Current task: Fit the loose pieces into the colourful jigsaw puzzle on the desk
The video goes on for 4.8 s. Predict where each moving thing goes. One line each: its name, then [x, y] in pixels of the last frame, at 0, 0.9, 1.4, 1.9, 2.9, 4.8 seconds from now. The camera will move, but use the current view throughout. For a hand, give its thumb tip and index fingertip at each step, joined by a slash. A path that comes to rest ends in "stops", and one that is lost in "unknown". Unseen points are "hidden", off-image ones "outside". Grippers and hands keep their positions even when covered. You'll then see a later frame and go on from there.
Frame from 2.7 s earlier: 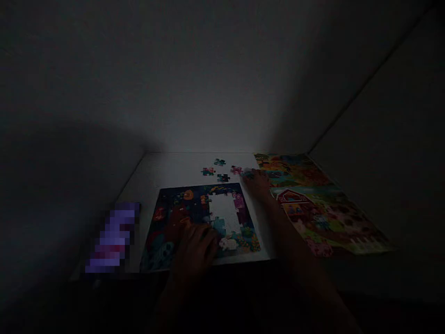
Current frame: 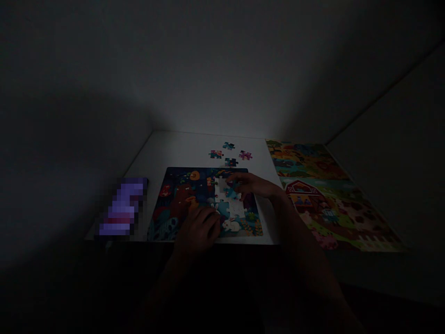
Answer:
light blue puzzle piece: [230, 192] [235, 206] stops
left hand: [217, 219]/[222, 218] [217, 220]/[221, 218] [217, 220]/[221, 218] [216, 221]/[220, 219] [236, 221]/[244, 211] [233, 225]/[237, 226]
right hand: [235, 191]/[227, 183] [236, 206]/[239, 202] [237, 206]/[237, 202] [237, 206]/[234, 206] [255, 217]/[255, 211] unknown

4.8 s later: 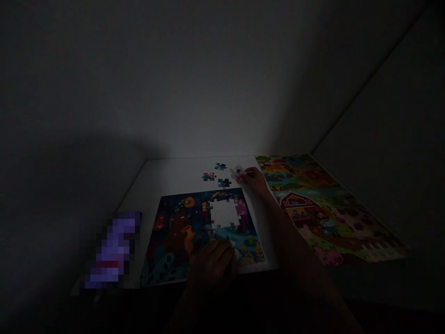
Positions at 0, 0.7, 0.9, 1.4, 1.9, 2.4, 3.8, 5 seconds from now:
teal patterned puzzle piece: [220, 166] [220, 166] [220, 166] [220, 166] [220, 166] [218, 177] [216, 210] [216, 206]

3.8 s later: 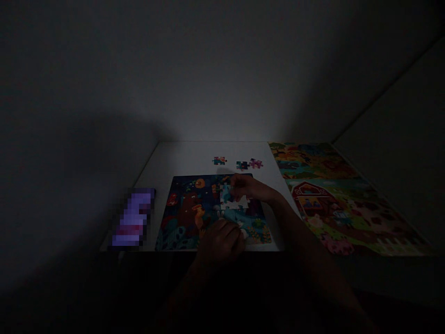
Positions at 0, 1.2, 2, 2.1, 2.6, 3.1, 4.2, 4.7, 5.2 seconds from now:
teal patterned puzzle piece: [225, 191] [225, 188] [224, 195] [224, 196] [225, 201] stops
left hand: [240, 232]/[242, 237] [240, 231]/[243, 236] [240, 232]/[241, 236] [240, 232]/[242, 236] [240, 232]/[241, 235] [240, 231]/[242, 236] [244, 239]/[247, 230] [244, 235]/[247, 225] [246, 234]/[248, 215]
right hand: [231, 194]/[231, 186] [229, 194]/[224, 183] [228, 201]/[226, 194] [228, 201]/[225, 195] [228, 201]/[223, 197] [225, 203]/[224, 202] [250, 166]/[252, 161] [245, 169]/[247, 163] unknown

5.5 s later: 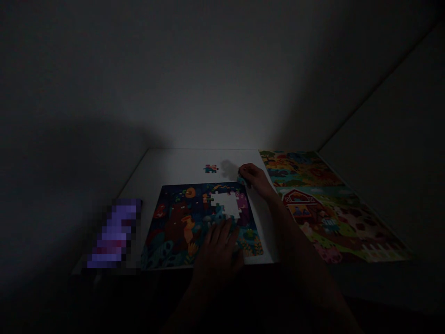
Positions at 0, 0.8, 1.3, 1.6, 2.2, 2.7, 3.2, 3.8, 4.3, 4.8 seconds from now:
navy and teal puzzle piece: [241, 179] [232, 198] [231, 210] [230, 207] [228, 209] [225, 197] [228, 204] [227, 199] [227, 205] [227, 206]
right hand: [239, 173]/[239, 173] [231, 199]/[227, 194] [232, 213]/[230, 204] [231, 208]/[229, 202] [232, 210]/[228, 208] [234, 203]/[222, 191] [232, 206]/[227, 201] [233, 201]/[225, 193] [232, 208]/[231, 198] [233, 208]/[225, 201]

